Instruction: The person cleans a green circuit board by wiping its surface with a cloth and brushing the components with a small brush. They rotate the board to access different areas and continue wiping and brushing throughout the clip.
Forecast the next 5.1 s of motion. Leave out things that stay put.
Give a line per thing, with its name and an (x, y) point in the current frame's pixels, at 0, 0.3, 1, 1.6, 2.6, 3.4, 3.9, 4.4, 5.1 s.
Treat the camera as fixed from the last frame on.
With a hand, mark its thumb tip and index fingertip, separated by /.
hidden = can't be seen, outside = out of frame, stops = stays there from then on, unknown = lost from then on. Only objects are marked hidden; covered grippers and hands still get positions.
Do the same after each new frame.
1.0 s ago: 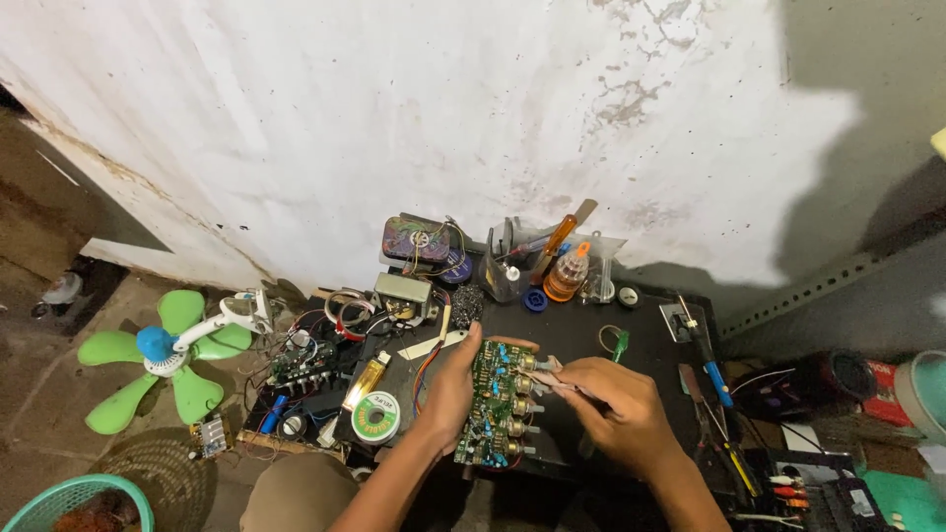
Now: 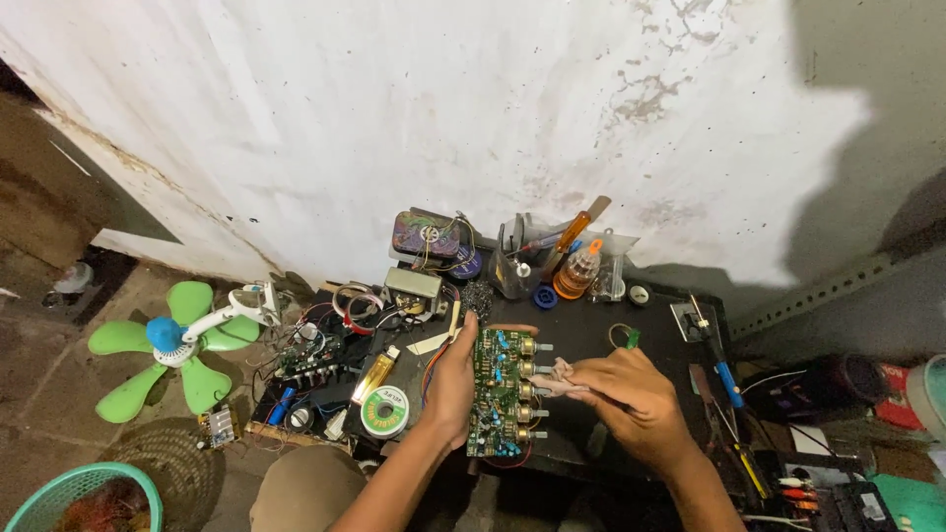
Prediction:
pale pink cloth: (559, 380) (550, 385) (570, 371) (557, 381) (577, 369) (552, 392) (556, 385) (577, 374) (541, 393)
left hand: (470, 314)/(473, 314) (478, 317)/(480, 322) (472, 313)/(472, 317) (476, 318)/(479, 320) (463, 315)/(460, 312) (471, 333)/(467, 313) (470, 313)/(467, 314) (446, 305)/(456, 306) (445, 311)/(448, 308)
right hand: (573, 394)/(565, 380) (570, 395)/(559, 381) (591, 378)/(580, 372) (571, 390)/(562, 378) (594, 379)/(592, 365) (566, 398)/(555, 385) (581, 387)/(565, 379) (595, 381)/(591, 368) (556, 401)/(547, 382)

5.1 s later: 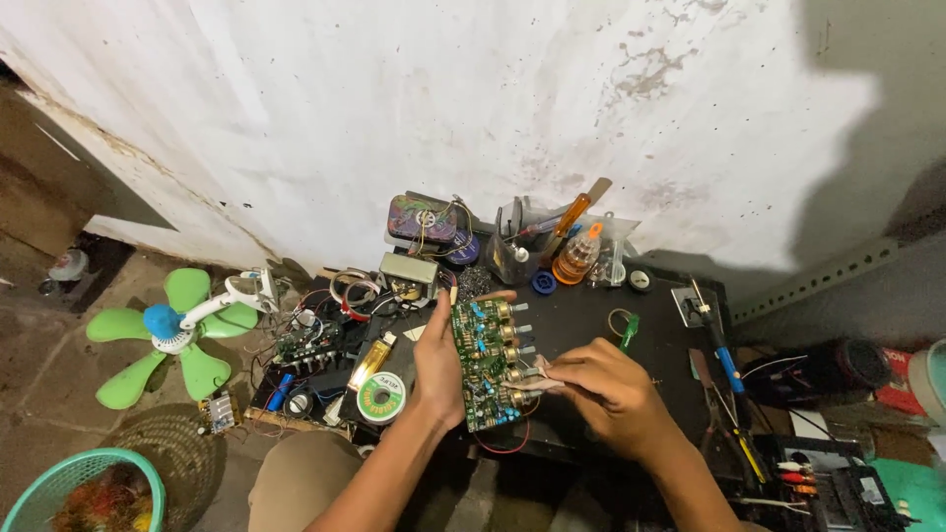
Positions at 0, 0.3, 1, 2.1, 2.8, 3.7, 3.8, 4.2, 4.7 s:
green circuit board: (488, 365) (492, 365) (494, 365) (466, 346) (473, 349) (458, 340) (453, 337) (449, 335) (459, 338)
pale pink cloth: (538, 378) (544, 379) (549, 378) (552, 371) (556, 365) (538, 376) (534, 384) (532, 382) (537, 374)
left hand: (441, 296)/(445, 293) (447, 291)/(451, 293) (454, 289)/(455, 294) (411, 303)/(402, 285) (412, 289)/(428, 294) (393, 294)/(394, 287) (389, 290)/(392, 297) (379, 288)/(387, 293) (391, 294)/(395, 297)
right hand: (553, 386)/(544, 368) (568, 378)/(553, 372) (570, 379)/(556, 373) (572, 377)/(566, 358) (582, 365)/(566, 354) (556, 384)/(548, 361) (552, 391)/(541, 369) (551, 390)/(540, 368) (554, 382)/(548, 360)

